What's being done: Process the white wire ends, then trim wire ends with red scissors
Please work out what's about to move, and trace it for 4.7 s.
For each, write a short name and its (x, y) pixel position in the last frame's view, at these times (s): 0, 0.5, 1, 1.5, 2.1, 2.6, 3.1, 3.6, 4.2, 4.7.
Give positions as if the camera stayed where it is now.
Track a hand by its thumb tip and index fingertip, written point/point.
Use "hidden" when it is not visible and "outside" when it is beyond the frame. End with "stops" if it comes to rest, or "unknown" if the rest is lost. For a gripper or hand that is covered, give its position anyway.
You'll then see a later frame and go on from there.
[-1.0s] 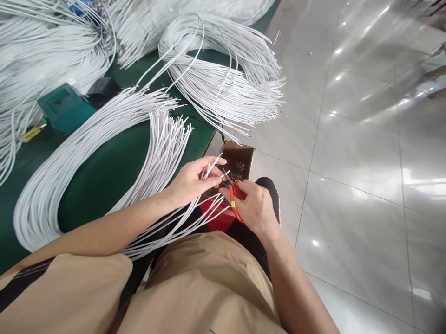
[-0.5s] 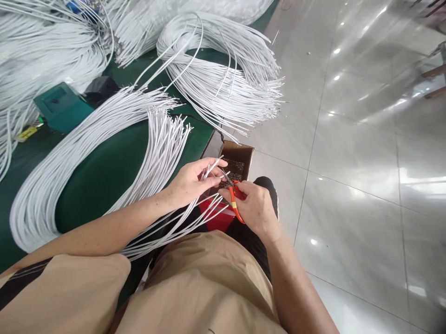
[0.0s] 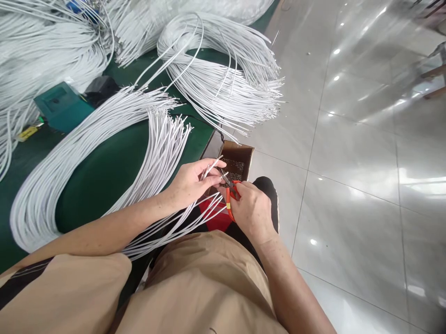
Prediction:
red-handled scissors: (230, 194) (230, 193) (248, 180) (249, 182) (255, 190) (246, 184) (231, 186) (250, 184) (232, 193) (229, 193)
left hand: (222, 178)/(224, 166) (222, 176)/(226, 166) (224, 177)/(231, 169) (225, 179)/(231, 172) (225, 182)/(223, 167) (223, 184)/(224, 167) (219, 192)/(225, 168) (224, 184)/(220, 170) stops
right hand: (230, 192)/(240, 202) (225, 190)/(238, 202) (228, 181)/(224, 177) (229, 181)/(228, 182) (234, 186)/(239, 194) (227, 177)/(227, 182) (222, 179)/(225, 187) (232, 176)/(233, 187) (224, 187)/(235, 198) (226, 190)/(234, 200)

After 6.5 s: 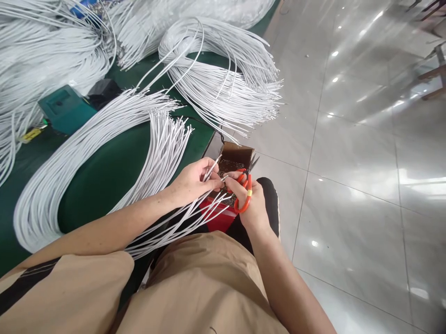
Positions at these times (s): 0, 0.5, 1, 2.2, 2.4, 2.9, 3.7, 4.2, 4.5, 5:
red-handled scissors: (246, 184) (246, 185) (228, 186) (226, 197) (226, 198) (249, 186) (236, 198) (246, 184) (244, 176) (248, 182)
left hand: (222, 183)/(215, 173) (222, 183)/(213, 173) (214, 190)/(219, 173) (219, 188)/(212, 175) (220, 187)/(212, 175) (222, 187)/(213, 176) (220, 185)/(212, 176) (223, 179)/(221, 179) (222, 178)/(225, 179) (221, 176)/(218, 163)
right hand: (228, 178)/(227, 179) (228, 177)/(227, 181) (215, 182)/(216, 183) (219, 194)/(231, 206) (219, 192)/(231, 205) (230, 181)/(227, 177) (217, 195)/(223, 199) (231, 177)/(230, 175) (226, 168)/(226, 170) (232, 173)/(231, 185)

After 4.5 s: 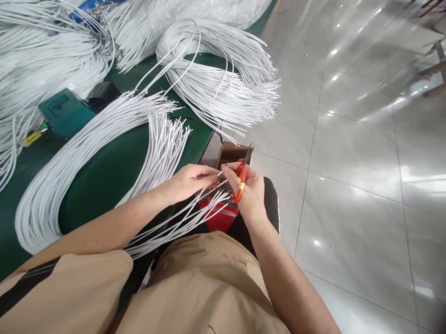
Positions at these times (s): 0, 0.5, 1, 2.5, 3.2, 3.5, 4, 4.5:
red-handled scissors: (242, 175) (246, 182) (225, 192) (245, 184) (251, 185) (244, 182) (239, 183) (227, 196)
left hand: (220, 177)/(223, 179) (218, 176)/(216, 163) (218, 179)/(207, 170) (219, 181)/(211, 175) (221, 186)/(208, 173) (218, 189)/(220, 171) (218, 188)/(221, 168) (220, 188)/(217, 168)
right hand: (224, 168)/(224, 170) (230, 173)/(229, 184) (218, 188)/(228, 198) (225, 181)/(220, 175) (233, 176)/(235, 190) (227, 176)/(226, 179) (217, 177)/(219, 184) (217, 192)/(224, 200)

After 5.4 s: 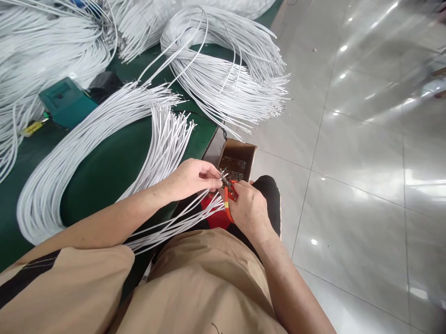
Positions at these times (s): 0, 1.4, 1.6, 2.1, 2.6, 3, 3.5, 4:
red-handled scissors: (228, 195) (249, 183) (249, 185) (264, 191) (195, 212) (184, 256) (183, 263) (184, 264)
small bunch of white wires: (176, 225) (178, 225) (178, 225) (177, 226) (152, 240) (154, 257) (152, 262) (157, 263)
large U-shaped bundle of white wires: (88, 135) (88, 135) (88, 135) (88, 135) (88, 135) (70, 157) (68, 162) (66, 167)
left hand: (224, 185)/(220, 181) (225, 184)/(222, 183) (225, 184)/(222, 182) (223, 183)/(221, 173) (175, 151)/(181, 137) (157, 195)/(142, 170) (136, 180)/(125, 163) (182, 192)/(158, 180)
right hand: (226, 191)/(236, 202) (232, 179)/(231, 184) (230, 178)/(230, 183) (249, 180)/(248, 185) (192, 210)/(191, 202) (178, 260)/(187, 252) (181, 266)/(188, 261) (181, 270)/(187, 262)

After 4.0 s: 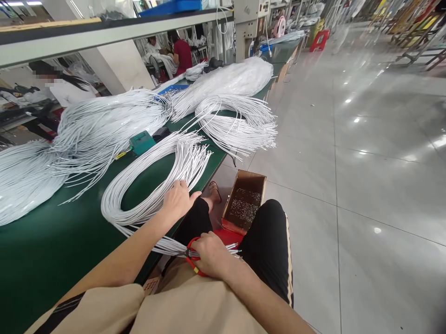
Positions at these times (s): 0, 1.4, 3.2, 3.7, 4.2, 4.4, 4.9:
red-handled scissors: (193, 255) (190, 252) (192, 252) (220, 225) (249, 196) (249, 190) (245, 177)
small bunch of white wires: (173, 248) (165, 244) (165, 247) hidden hidden hidden (191, 224)
large U-shaped bundle of white wires: (134, 173) hidden hidden hidden (155, 152) stops
small bunch of white wires: hidden hidden hidden hidden (213, 188) (214, 191) (200, 193)

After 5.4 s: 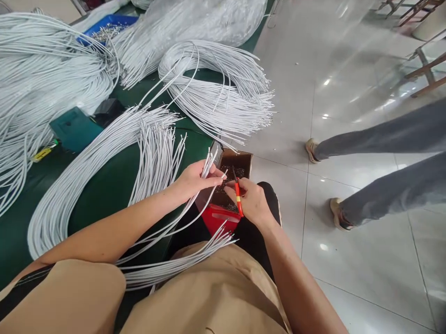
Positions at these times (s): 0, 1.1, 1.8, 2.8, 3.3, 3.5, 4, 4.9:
red-handled scissors: (238, 192) (233, 197) (231, 198) (247, 190) (245, 189) (246, 191) (244, 202) (246, 174)
left hand: (223, 181)/(217, 175) (222, 183)/(212, 180) (221, 183)/(212, 181) (225, 189)/(217, 183) (225, 192)/(216, 185) (226, 191)/(217, 184) (225, 187)/(213, 180) (222, 175)/(224, 179)
right hand: (228, 188)/(229, 190) (231, 194)/(241, 203) (230, 196)/(238, 205) (230, 185)/(227, 182) (230, 185)/(230, 193) (230, 187)/(229, 185) (227, 192)/(230, 201) (229, 168)/(230, 171)

